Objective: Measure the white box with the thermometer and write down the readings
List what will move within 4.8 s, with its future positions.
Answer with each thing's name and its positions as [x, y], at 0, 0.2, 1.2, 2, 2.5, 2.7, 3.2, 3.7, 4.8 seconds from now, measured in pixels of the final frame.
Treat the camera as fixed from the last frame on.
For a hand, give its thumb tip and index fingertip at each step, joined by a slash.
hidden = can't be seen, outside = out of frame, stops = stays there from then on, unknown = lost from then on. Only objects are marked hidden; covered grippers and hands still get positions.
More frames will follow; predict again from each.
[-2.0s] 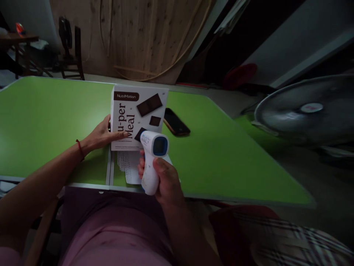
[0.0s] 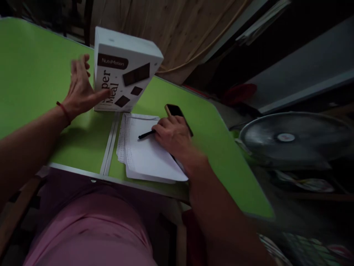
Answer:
black pen: [148, 134] [153, 133] [158, 128] [160, 128] stops
left hand: [112, 88]/[93, 62] [125, 106]/[117, 97] [130, 168]/[133, 150] [129, 167]/[130, 150] stops
right hand: [157, 129]/[152, 132] [155, 127]/[152, 129] [139, 126]/[138, 127] [140, 126]/[139, 127] [140, 126]/[139, 128] [141, 126]/[139, 128] stops

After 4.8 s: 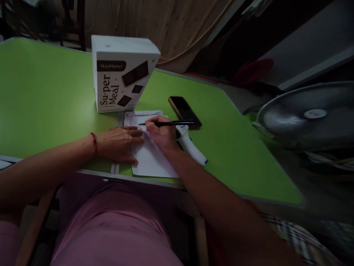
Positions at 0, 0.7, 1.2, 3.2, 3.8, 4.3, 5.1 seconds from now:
white Super Meal box: [122, 74] [122, 74] hidden hidden [147, 102] [136, 90] [119, 70]
white and blue infrared thermometer: [189, 144] [189, 144] [189, 144] [159, 152] [158, 152] [173, 151] [172, 129]
black pen: [167, 123] [159, 137] [160, 129] stops
right hand: [148, 123]/[146, 125] [158, 132]/[146, 130] [148, 145]/[145, 139] [153, 155]/[145, 159] [152, 153]/[142, 155] [170, 154]/[160, 150] [164, 132]/[165, 127]

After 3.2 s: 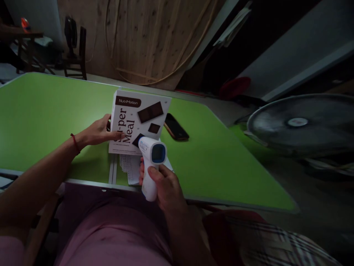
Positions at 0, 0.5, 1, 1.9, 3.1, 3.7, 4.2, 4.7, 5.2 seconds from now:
white Super Meal box: hidden [139, 122] [129, 112] [115, 98] [113, 102] stops
white and blue infrared thermometer: [150, 163] [149, 163] [162, 162] [164, 143] [171, 151] stops
right hand: [146, 167]/[140, 170] [144, 164]/[138, 166] [159, 165]/[153, 162] [157, 146]/[158, 141] [138, 139]/[137, 138] stops

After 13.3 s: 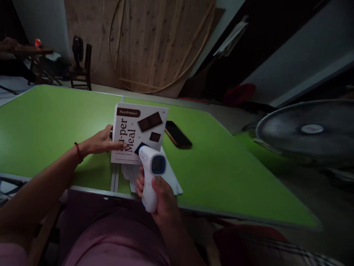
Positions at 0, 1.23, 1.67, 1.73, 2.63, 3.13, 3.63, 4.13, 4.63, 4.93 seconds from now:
white and blue infrared thermometer: [150, 174] [169, 159] stops
black pen: hidden [148, 155] [144, 142] [146, 146] [158, 147] stops
right hand: [152, 175]/[140, 170] [146, 152]/[144, 150] [142, 144]/[140, 134] [141, 143]/[141, 136] [140, 147]/[140, 148] stops

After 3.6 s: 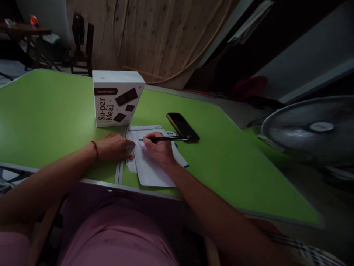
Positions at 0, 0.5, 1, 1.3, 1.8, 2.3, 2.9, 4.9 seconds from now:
white Super Meal box: [117, 98] [117, 98] [117, 98] [117, 98] [117, 98] [117, 98] [117, 98] [139, 122]
white and blue infrared thermometer: [176, 151] [176, 151] [176, 151] [176, 151] [176, 151] [176, 151] [176, 151] [181, 138]
black pen: [164, 138] [164, 138] [165, 138] [164, 138] [167, 138] [166, 138] [166, 138] [153, 161]
left hand: [130, 157]/[131, 149] [130, 157]/[130, 149] [130, 157]/[130, 149] [130, 157]/[130, 150] [130, 157]/[130, 150] [130, 157]/[130, 150] [130, 157]/[131, 149] [128, 136]/[129, 121]
right hand: [144, 139]/[145, 140] [144, 139]/[145, 141] [146, 138]/[146, 140] [145, 139]/[145, 140] [147, 138]/[148, 140] [146, 139]/[147, 140] [147, 139]/[147, 141] [171, 141]/[175, 141]

